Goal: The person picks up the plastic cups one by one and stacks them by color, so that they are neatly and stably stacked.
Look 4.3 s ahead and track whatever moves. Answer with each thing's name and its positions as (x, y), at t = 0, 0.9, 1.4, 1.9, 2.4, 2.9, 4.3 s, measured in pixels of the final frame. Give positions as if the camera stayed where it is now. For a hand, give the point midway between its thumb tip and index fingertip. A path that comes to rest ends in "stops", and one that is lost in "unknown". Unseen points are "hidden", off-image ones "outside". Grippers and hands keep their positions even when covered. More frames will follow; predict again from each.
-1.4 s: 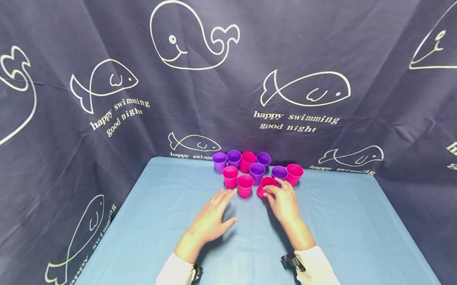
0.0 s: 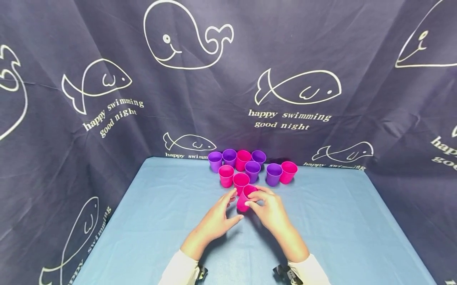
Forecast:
pink plastic cup: (246, 199) (232, 202) (228, 203) (226, 208) stops
left hand: (244, 203) (238, 201) (236, 206) (235, 211) stops
right hand: (252, 202) (236, 207) (232, 210) (239, 200) (249, 186) (247, 184) (241, 184)

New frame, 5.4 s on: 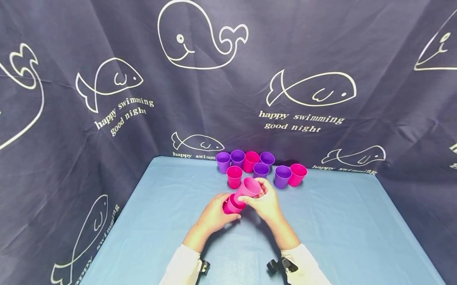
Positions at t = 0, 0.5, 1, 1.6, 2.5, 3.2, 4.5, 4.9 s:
pink plastic cup: (247, 191) (242, 196) (240, 199) (238, 201) (234, 199) (236, 201) (229, 200) (228, 200)
right hand: (250, 191) (245, 198) (243, 201) (240, 202) (256, 190) (281, 182) (304, 175) (306, 176)

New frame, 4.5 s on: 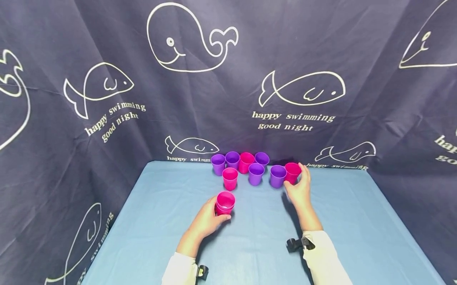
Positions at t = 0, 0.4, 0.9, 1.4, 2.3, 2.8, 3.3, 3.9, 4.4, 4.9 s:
pink plastic cup: (292, 173) (292, 173) (292, 173) (292, 173) (298, 184) (291, 185) (276, 186) (262, 186) (250, 188) (243, 192)
right hand: (298, 173) (301, 175) (300, 174) (299, 173) (301, 183) (292, 186) (278, 187) (264, 188) (251, 189) (244, 192)

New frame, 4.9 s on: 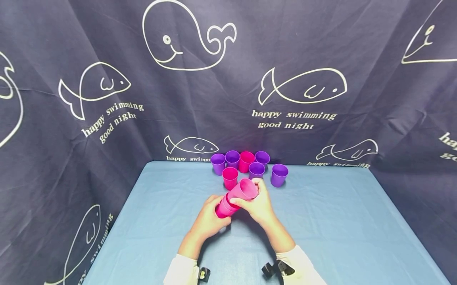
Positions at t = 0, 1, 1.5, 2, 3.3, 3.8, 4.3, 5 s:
pink plastic cup: (243, 192) (235, 195) (233, 197) (231, 198) (225, 195) stops
right hand: (245, 193) (237, 197) (235, 198) (232, 198) (245, 183) (240, 180) (236, 178) (235, 178)

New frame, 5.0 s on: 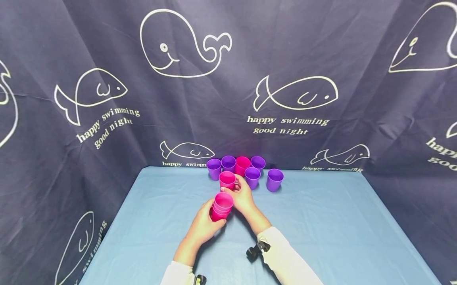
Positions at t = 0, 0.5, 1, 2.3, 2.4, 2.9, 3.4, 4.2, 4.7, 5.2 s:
pink plastic cup: (227, 181) (232, 182) (235, 180) (238, 185) (237, 186) (237, 187) (233, 191) (227, 196) stops
right hand: (230, 182) (235, 183) (238, 182) (240, 185) (239, 186) (239, 187) (235, 191) (227, 197) stops

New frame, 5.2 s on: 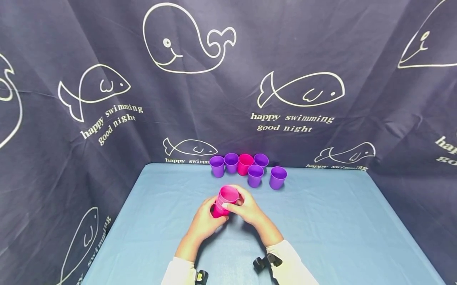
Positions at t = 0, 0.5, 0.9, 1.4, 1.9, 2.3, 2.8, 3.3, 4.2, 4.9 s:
pink plastic cup: (228, 196) (224, 194) (223, 194) (222, 194) (219, 196) stops
pink plastic cup: (245, 164) (245, 164) (245, 164) (245, 164) (245, 164) (242, 163) (242, 164) (242, 163) (250, 153) (246, 166)
right hand: (228, 197) (230, 198) (237, 189) (241, 177) (244, 164) (245, 159) (246, 161) (247, 159) (252, 149) (248, 159)

